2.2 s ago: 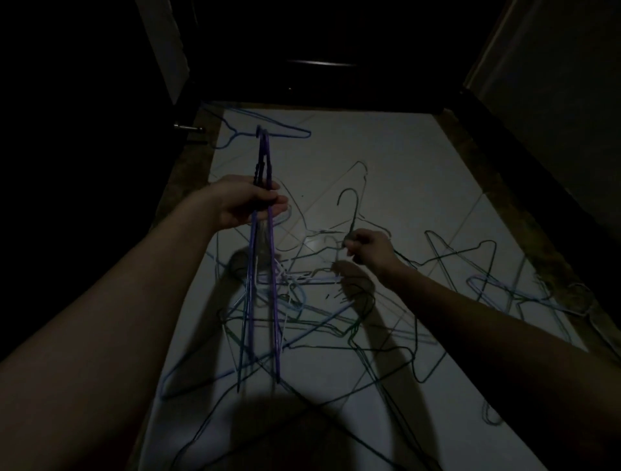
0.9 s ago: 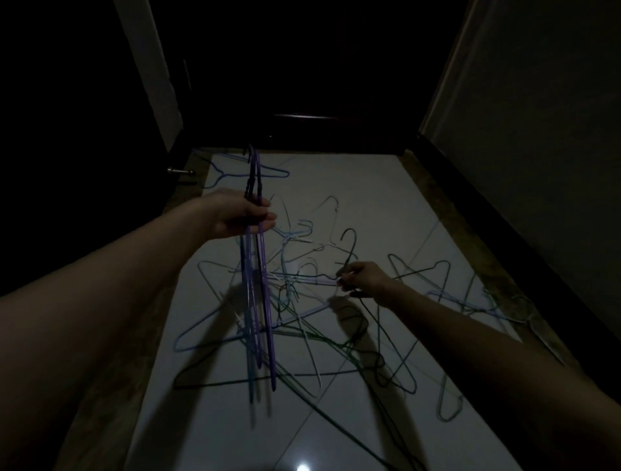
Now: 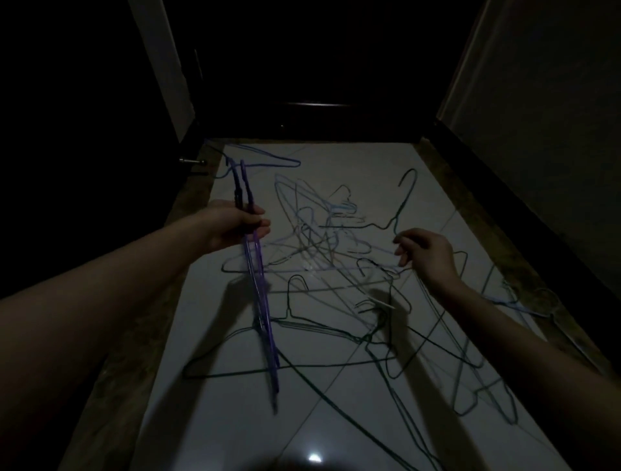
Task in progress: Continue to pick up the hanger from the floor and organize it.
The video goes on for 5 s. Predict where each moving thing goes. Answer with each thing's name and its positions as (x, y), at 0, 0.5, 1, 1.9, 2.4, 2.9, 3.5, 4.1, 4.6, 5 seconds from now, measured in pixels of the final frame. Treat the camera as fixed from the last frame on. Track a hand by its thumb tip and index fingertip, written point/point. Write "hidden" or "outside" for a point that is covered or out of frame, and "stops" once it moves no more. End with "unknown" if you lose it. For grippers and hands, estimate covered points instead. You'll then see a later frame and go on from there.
bunch of purple and blue hangers: (256, 272) (250, 287) (244, 279) (178, 296) (180, 301) (251, 309) (268, 304) (268, 308) (264, 307) (254, 306)
teal green wire hanger: (383, 267) (350, 290) (360, 290) (279, 304) (272, 281) (287, 284) (279, 290) (276, 298) (282, 302) (272, 303)
dark green wire hanger: (342, 374) (342, 374) (342, 374) (342, 374) (342, 374) (342, 374) hidden hidden (330, 359) (330, 360)
left hand: (258, 221)/(264, 214) (253, 234)/(260, 228) (247, 225)/(252, 218) (182, 242)/(188, 234) (187, 242)/(190, 234) (254, 262)/(259, 241) (269, 264)/(274, 245) (269, 265)/(274, 243) (270, 265)/(273, 247) (260, 266)/(263, 248)
right hand: (406, 239)/(395, 242) (367, 268)/(358, 275) (377, 270)/(366, 273) (295, 285)/(284, 292) (288, 259)/(282, 262) (280, 266)/(276, 263) (268, 274)/(270, 272) (274, 270)/(271, 276) (318, 336)/(323, 323) (329, 329)/(325, 331)

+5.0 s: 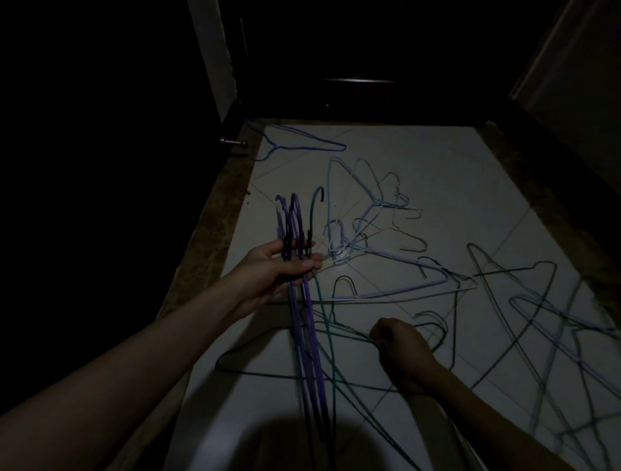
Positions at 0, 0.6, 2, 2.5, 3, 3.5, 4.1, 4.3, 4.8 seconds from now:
bunch of purple and blue hangers: (303, 313) (281, 320) (288, 324) (304, 320) (314, 326) (311, 320) (311, 323) (316, 325) (338, 337)
teal green wire hanger: (323, 311) (298, 321) (304, 325) (322, 322) (331, 328) (331, 322) (331, 326) (335, 327) (356, 328)
dark green wire hanger: (378, 374) (383, 322) (397, 329) (394, 352) (412, 336) (435, 293) (398, 300) (394, 301) (423, 349)
black wire hanger: hidden (377, 332) (389, 317) (393, 343) (409, 323) (419, 281) (377, 290) (373, 291) (365, 281)
left hand: (310, 266)/(315, 246) (291, 266)/(293, 250) (302, 265)/(303, 250) (316, 266)/(318, 250) (328, 272)/(333, 258) (325, 267)/(327, 252) (322, 268)/(324, 253) (326, 271)/(326, 255) (337, 274)/(341, 263)
right hand: (377, 338)/(373, 339) (398, 287)/(383, 274) (423, 303)/(418, 306) (449, 371)/(450, 362) (480, 342)/(477, 340) (494, 293)/(484, 293) (440, 328)/(429, 317) (430, 318)/(430, 320) (421, 310)/(413, 303)

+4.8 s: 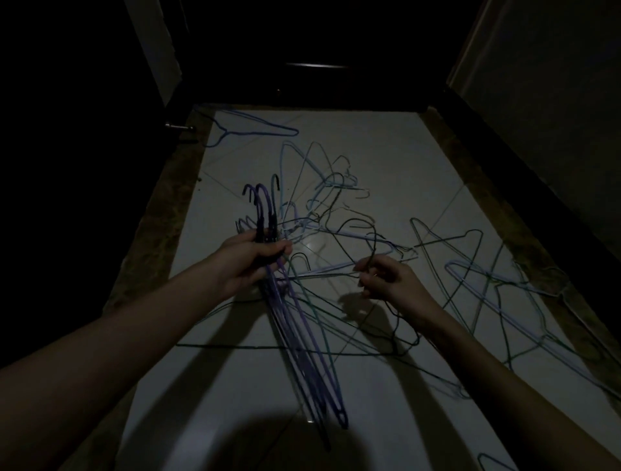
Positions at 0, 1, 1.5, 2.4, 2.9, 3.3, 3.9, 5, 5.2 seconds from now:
bunch of purple and blue hangers: (286, 306) (298, 282) (283, 288) (308, 301) (286, 296) (286, 298) (310, 299) (292, 198) (286, 134)
teal green wire hanger: (303, 296) (312, 272) (299, 285) (326, 296) (301, 286) (305, 293) hidden (306, 180) (308, 111)
dark green wire hanger: (359, 306) (370, 294) (362, 287) (349, 295) (367, 275) (360, 276) (335, 284) hidden hidden
black wire hanger: (310, 253) (322, 255) (324, 254) (315, 248) (309, 233) (312, 235) (304, 224) stops
left hand: (283, 247)/(286, 237) (276, 217)/(282, 214) (274, 227)/(277, 223) (299, 242)/(306, 238) (271, 239)/(280, 235) (277, 237)/(281, 231) (315, 253)/(320, 225) (264, 174)/(267, 142) (243, 82)/(249, 67)
right hand: (362, 275)/(355, 270) (378, 262)/(371, 264) (364, 280)/(356, 250) (341, 277)/(338, 251) (384, 232)/(372, 238) (377, 237)/(364, 241) (318, 240)/(316, 240) (328, 228)/(327, 210) (336, 171)/(335, 149)

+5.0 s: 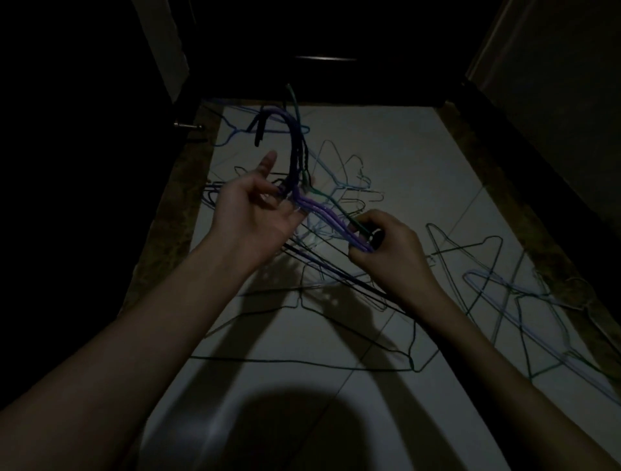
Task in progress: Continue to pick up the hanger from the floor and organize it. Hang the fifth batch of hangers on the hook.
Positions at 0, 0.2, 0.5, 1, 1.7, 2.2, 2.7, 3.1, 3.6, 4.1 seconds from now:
bunch of purple and blue hangers: (310, 218) (308, 159) outside hidden hidden hidden hidden hidden hidden hidden
teal green wire hanger: (325, 199) (332, 132) outside hidden hidden hidden hidden hidden hidden hidden
left hand: (282, 195)/(284, 158) (264, 105)/(268, 84) unknown
right hand: (348, 248)/(346, 229) (360, 195)/(359, 172) outside unknown

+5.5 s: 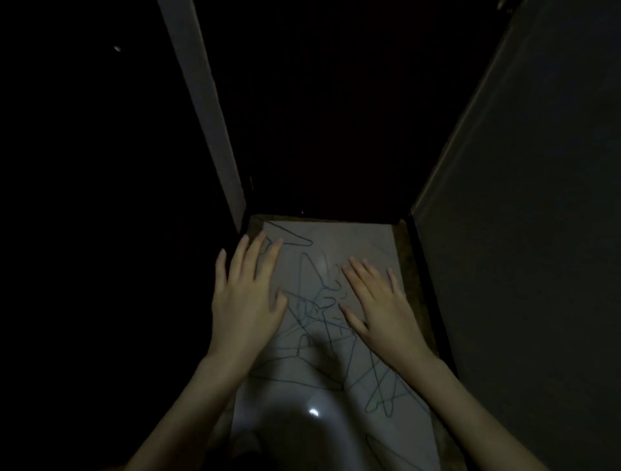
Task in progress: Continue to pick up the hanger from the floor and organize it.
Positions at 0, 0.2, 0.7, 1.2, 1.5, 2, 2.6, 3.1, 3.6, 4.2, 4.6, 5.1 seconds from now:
black wire hanger: hidden hidden (311, 321) (311, 321) (310, 322) (301, 334) (287, 345) (277, 347) stops
dark green wire hanger: (296, 369) (296, 369) (296, 369) (296, 369) (296, 369) (296, 369) (296, 369) (293, 370) (299, 370) (303, 376) (311, 382) (312, 381)
left hand: (280, 287)/(274, 241) (286, 303)/(289, 271) (301, 331)/(303, 313) (302, 333)/(305, 317) (302, 335)/(304, 322) (305, 330)/(304, 317) (292, 331)/(294, 324) (283, 332)/(285, 325) (284, 334)/(287, 326) (284, 334)/(288, 327) (286, 337)/(289, 331) (290, 349)/(293, 348)
right hand: (341, 302)/(345, 265) (332, 313)/(339, 290) (321, 329)/(327, 319) (319, 330)/(324, 322) (327, 332)/(324, 330) (315, 337)/(312, 333) (309, 355)/(310, 349) (306, 362)/(305, 359) (312, 359)/(308, 354) (317, 363)/(312, 362) (317, 359)/(311, 356) (310, 358)/(309, 350)

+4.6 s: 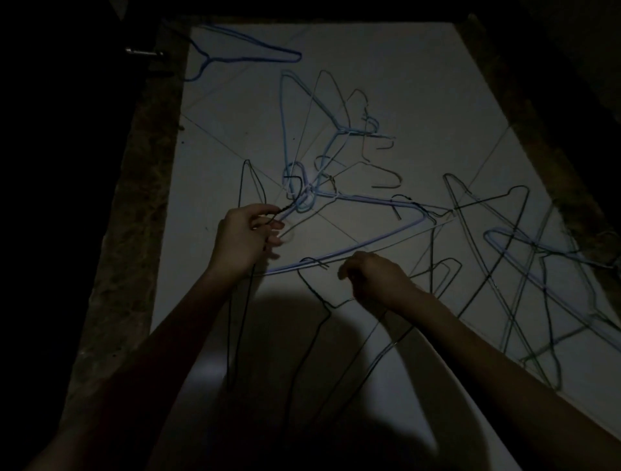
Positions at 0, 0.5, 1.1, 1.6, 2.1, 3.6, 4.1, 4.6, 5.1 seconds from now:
black wire hanger: (244, 257) (241, 262) (245, 262) (256, 262) (254, 258) (188, 245) (208, 251) (280, 254) (218, 232)
dark green wire hanger: (349, 330) (350, 329) (351, 329) (351, 318) (368, 317) (309, 247) (292, 231) (304, 251) (249, 232)
left hand: (269, 224)/(277, 209) (284, 259)/(293, 256) (279, 244)/(288, 239) (282, 234)/(294, 225) (288, 231)/(296, 224) (186, 209)/(208, 203) (247, 199)/(263, 191) (314, 220)/(328, 211) (250, 199)/(258, 191)
right hand: (355, 277)/(340, 272) (338, 277)/(333, 260) (333, 291)/(327, 290) (351, 288)/(333, 287) (369, 294)/(357, 290) (319, 222)/(312, 221) (302, 197)/(298, 195) (319, 219)/(326, 196) (361, 208)/(359, 195)

